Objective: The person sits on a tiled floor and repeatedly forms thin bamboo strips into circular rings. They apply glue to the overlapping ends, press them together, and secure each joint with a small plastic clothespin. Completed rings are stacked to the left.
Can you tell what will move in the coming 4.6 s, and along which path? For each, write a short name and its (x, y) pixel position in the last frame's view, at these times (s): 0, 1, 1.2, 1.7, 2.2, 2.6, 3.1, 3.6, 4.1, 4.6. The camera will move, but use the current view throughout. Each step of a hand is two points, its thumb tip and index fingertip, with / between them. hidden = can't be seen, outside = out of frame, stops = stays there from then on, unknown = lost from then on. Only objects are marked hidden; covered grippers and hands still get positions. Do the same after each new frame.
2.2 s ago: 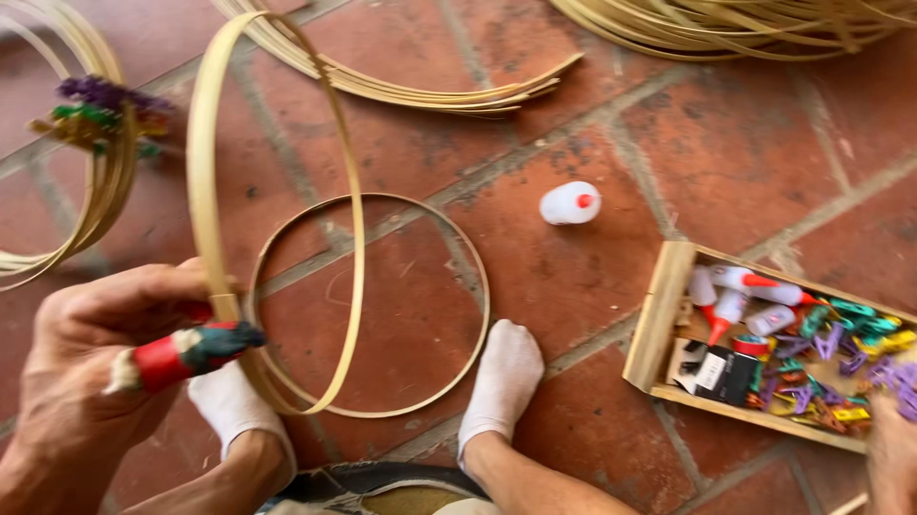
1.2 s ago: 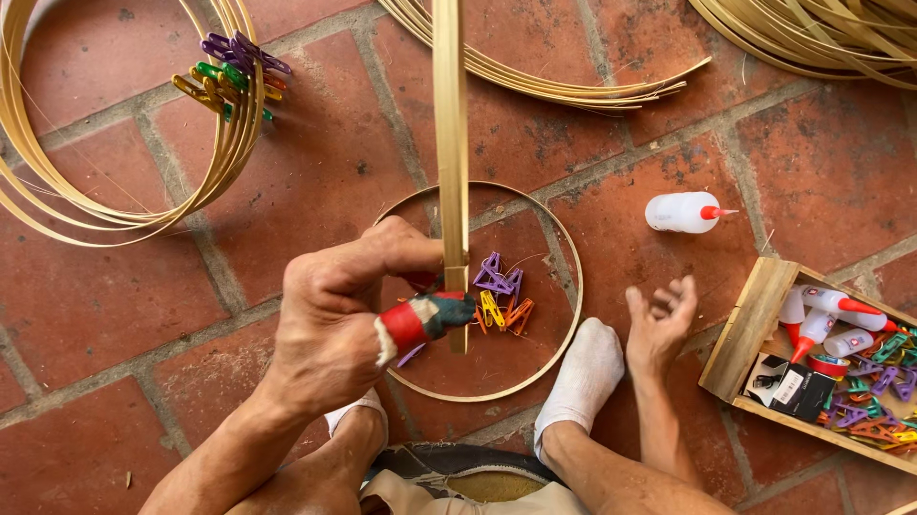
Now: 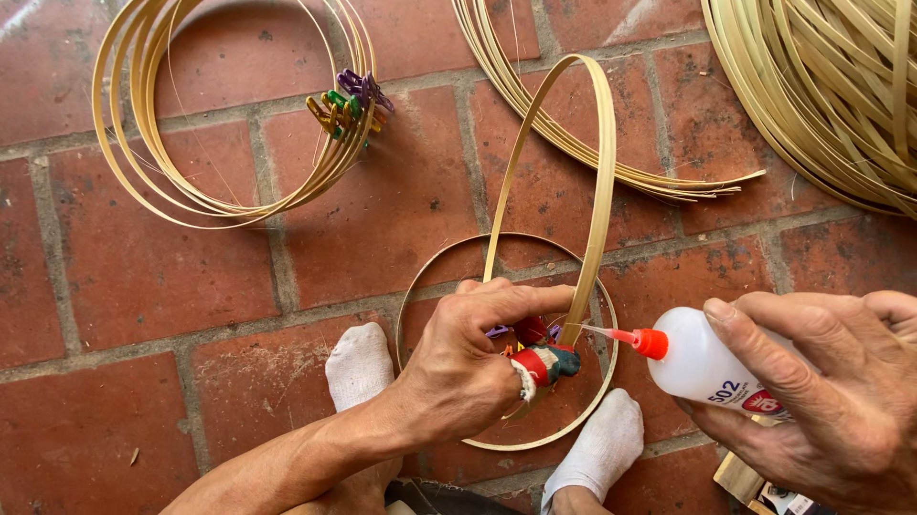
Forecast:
bamboo strip ring: (605, 186) (553, 189) (530, 202) (560, 202) (641, 222) (648, 219) (661, 224) (700, 208) (503, 183) outside
white glue bottle with red nozzle: (712, 360) (682, 284) (683, 285) (694, 280) stops
orange clothespin: hidden (555, 366) (555, 366) (567, 367) (665, 382) (606, 363) (588, 393) (592, 443) (501, 333) (406, 185)
purple clothespin: hidden hidden hidden hidden hidden (503, 299) (515, 320) (533, 351) (407, 283) (305, 154)
left hand: (562, 365)/(578, 302) (511, 351)/(529, 292) (490, 359)/(507, 302) (510, 375)/(523, 314) (522, 404)/(548, 368) (520, 408)/(543, 370) (520, 405)/(534, 323) (537, 410)/(551, 312) (457, 353)/(431, 182) (300, 145)/(286, 82)
right hand: (683, 402)/(709, 302) (666, 305)/(714, 263) (663, 294)/(714, 272) (545, 379)/(566, 372) (592, 429)/(575, 368) (589, 420)/(567, 365) (508, 309)/(512, 292) (564, 411)/(548, 353) (711, 312)/(768, 281) (649, 289)/(707, 276)

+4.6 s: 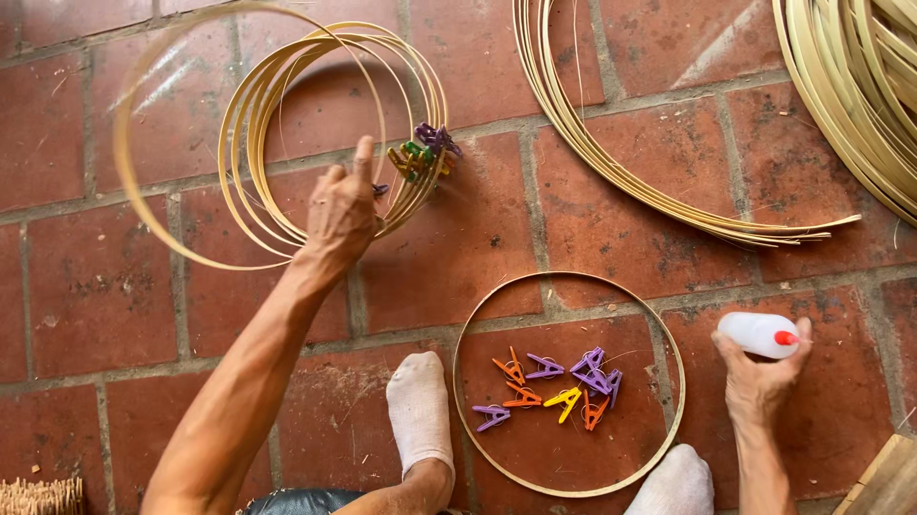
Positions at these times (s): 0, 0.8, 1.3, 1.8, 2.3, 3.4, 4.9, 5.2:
bamboo strip ring: (126, 157) (236, 162) stops
bamboo strip ring: hidden (558, 148) (519, 462) (455, 483) (488, 484) (491, 488) outside (519, 506)
orange clothespin: (463, 227) (435, 161) stops
left hand: (373, 181)/(365, 128) (382, 245)/(381, 217) (459, 183)/(465, 177) (433, 248)/(431, 232) (453, 242)/(457, 223) (444, 272)/(452, 248) (581, 268)/(593, 263) (572, 287)/(581, 296)
right hand: (720, 337)/(791, 328) (729, 226)/(715, 237) (826, 458)/(808, 447) (663, 382)/(675, 367) (681, 369)/(681, 359) (653, 342)/(650, 333) (646, 336)/(647, 331) (675, 400)/(669, 399)

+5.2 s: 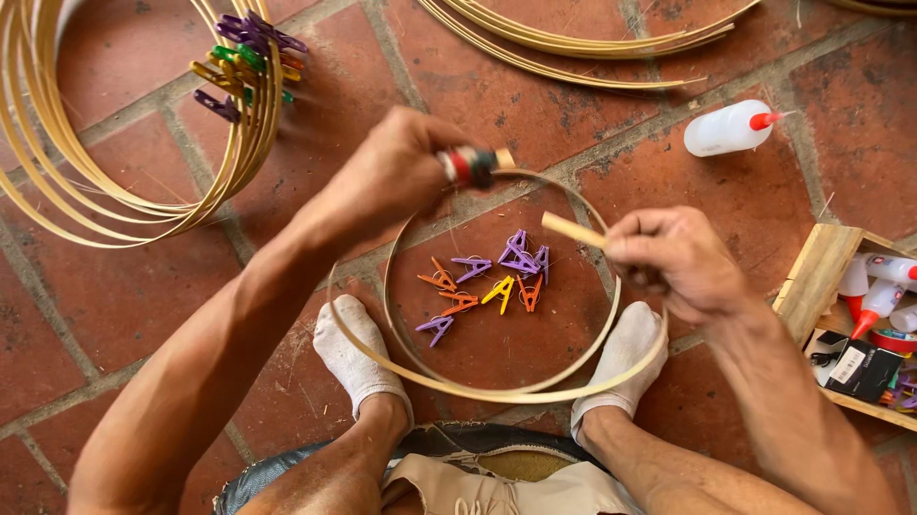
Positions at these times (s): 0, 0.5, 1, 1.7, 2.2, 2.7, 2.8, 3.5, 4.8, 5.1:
bamboo strip ring: (494, 396) (322, 323) outside (508, 28) (459, 60) (448, 96) (452, 95) (518, 71) (469, 108) (449, 129)
white glue bottle with red nozzle: (728, 129) (728, 129) (728, 129) (728, 129) (728, 129) (728, 129) (737, 127) (662, 237) (680, 151) (678, 167)
left hand: (475, 171)/(490, 177) (525, 426)/(557, 368) (498, 331)/(513, 316) (508, 260)/(511, 226) (472, 292)/(467, 239) (476, 288)/(469, 232) (482, 284)/(476, 230) (516, 302)/(524, 214) (475, 316)/(471, 247) (450, 329)/(455, 272)
right hand: (612, 253)/(607, 254) (610, 388)/(603, 385) (544, 320)/(562, 308) (514, 241)/(532, 240) (488, 263)/(499, 262) (701, 166)/(775, 135) (710, 141)/(776, 115) (699, 304)/(723, 192) (681, 174)/(730, 128) (657, 237)/(679, 229)

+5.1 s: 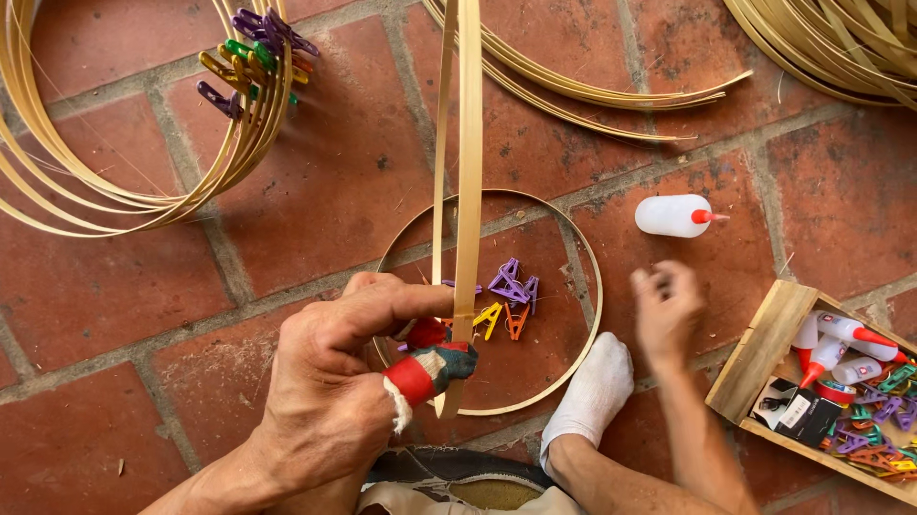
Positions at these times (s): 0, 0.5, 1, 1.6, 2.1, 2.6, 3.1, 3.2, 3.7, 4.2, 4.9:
bamboo strip ring: (470, 164) (495, 165) (493, 191) (577, 185) (580, 184) (605, 196) (652, 178) (649, 173) hidden outside (29, 201)
orange clothespin: (516, 320) (516, 320) (516, 320) (538, 373) (530, 397) (529, 417) (558, 444) (551, 440) (329, 425) (308, 155) (300, 62)
yellow clothespin: (487, 319) (487, 319) (487, 319) (487, 319) (487, 319) (503, 308) (503, 396) (488, 386) (15, 406) (209, 137) (212, 110)
left hand: (451, 365)/(462, 307) (467, 369)/(476, 314) (454, 389)/(465, 334) (468, 401)/(503, 359) (475, 415)/(505, 366) (475, 417)/(509, 368) (511, 426)/(516, 332) (513, 422)/(519, 326) (249, 403)/(143, 134) (205, 129)/(184, 72) (212, 200)/(177, 174)
right hand: (632, 274)/(653, 269) (548, 290)/(554, 279) (564, 289)/(565, 271) (575, 400)/(559, 354) (562, 414)/(540, 352) (509, 338)/(502, 320) (535, 424)/(512, 367) (502, 417)/(476, 359) (701, 265)/(690, 244) (666, 238)/(732, 221) (647, 238)/(652, 237)

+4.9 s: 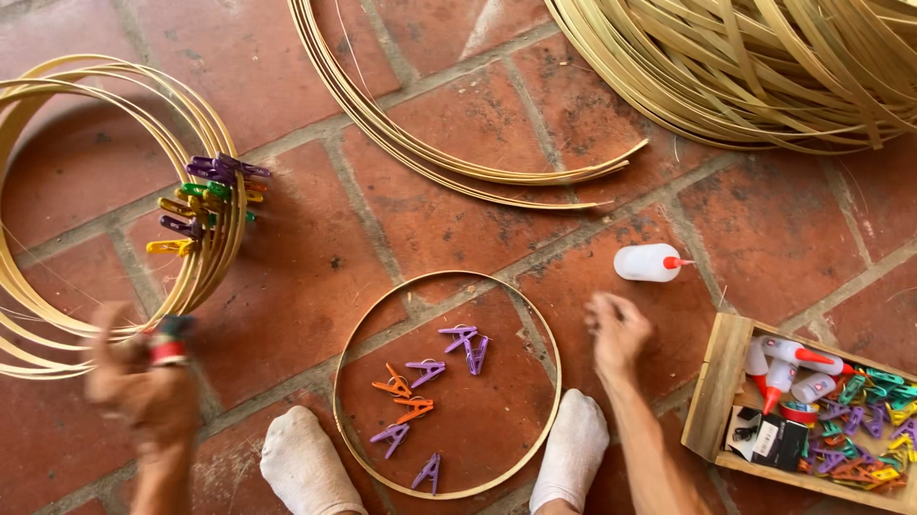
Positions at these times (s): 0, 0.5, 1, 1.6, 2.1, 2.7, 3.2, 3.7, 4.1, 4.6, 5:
bamboo strip ring: (408, 154) (470, 196) (425, 474) (414, 456) (443, 475) (447, 508) outside outside outside (279, 477) (578, 123)
thin bamboo template hoop: (447, 383) (447, 383) (447, 383) (447, 383) (437, 358) (446, 376) (452, 391) stops
left hand: (178, 318)/(142, 299) (362, 313)/(359, 286) (308, 258)/(286, 238) (296, 295)/(286, 272) (347, 297)/(342, 274) (413, 296)/(429, 282) (470, 305)/(472, 308) (465, 276)/(471, 269) (420, 279)/(434, 274) (465, 508)/(500, 444) (466, 458)/(470, 444)
right hand: (601, 283)/(606, 281) (609, 219)/(612, 220) (659, 388)/(665, 375) (588, 303)/(588, 286) (555, 301)/(549, 286) (518, 314)/(507, 300) (508, 313)/(505, 306) (514, 297)/(513, 291) (552, 330)/(548, 324) (548, 457)/(540, 445) (515, 440)/(522, 428)

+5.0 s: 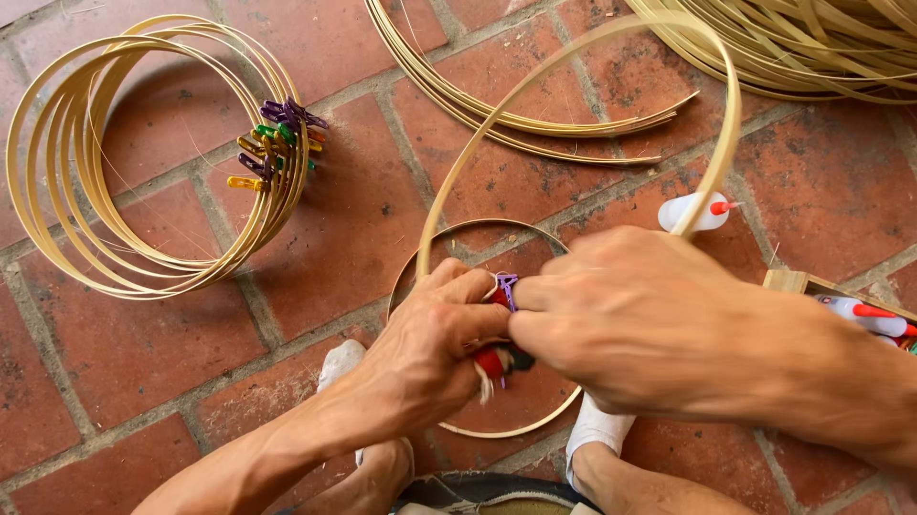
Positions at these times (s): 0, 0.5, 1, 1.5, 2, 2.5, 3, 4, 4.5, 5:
bamboo strip ring: (630, 24) (481, 115) (509, 120) (441, 161) (485, 136) (489, 156) (465, 156) (504, 154) (493, 158) (459, 170)
white glue bottle with red nozzle: (693, 213) (693, 213) (693, 213) (693, 213) (693, 213) (693, 213) (708, 194) (650, 266) (634, 261) (693, 215)
left hand: (511, 362)/(516, 347) (487, 298)/(490, 257) (519, 302)/(524, 260) (483, 305)/(471, 248) (503, 316)/(500, 262) (502, 325)/(499, 265) (493, 332)/(488, 271) (521, 336)/(515, 263) (506, 339)/(504, 271) (473, 343)/(470, 291)
right hand: (558, 349)/(565, 337) (634, 226)/(634, 218) (522, 282)/(538, 285) (676, 235)/(735, 208) (666, 252)/(684, 229) (634, 277)/(632, 264) (681, 188)/(737, 167) (640, 300)/(627, 233) (622, 297)/(639, 214) (677, 231)/(716, 210)

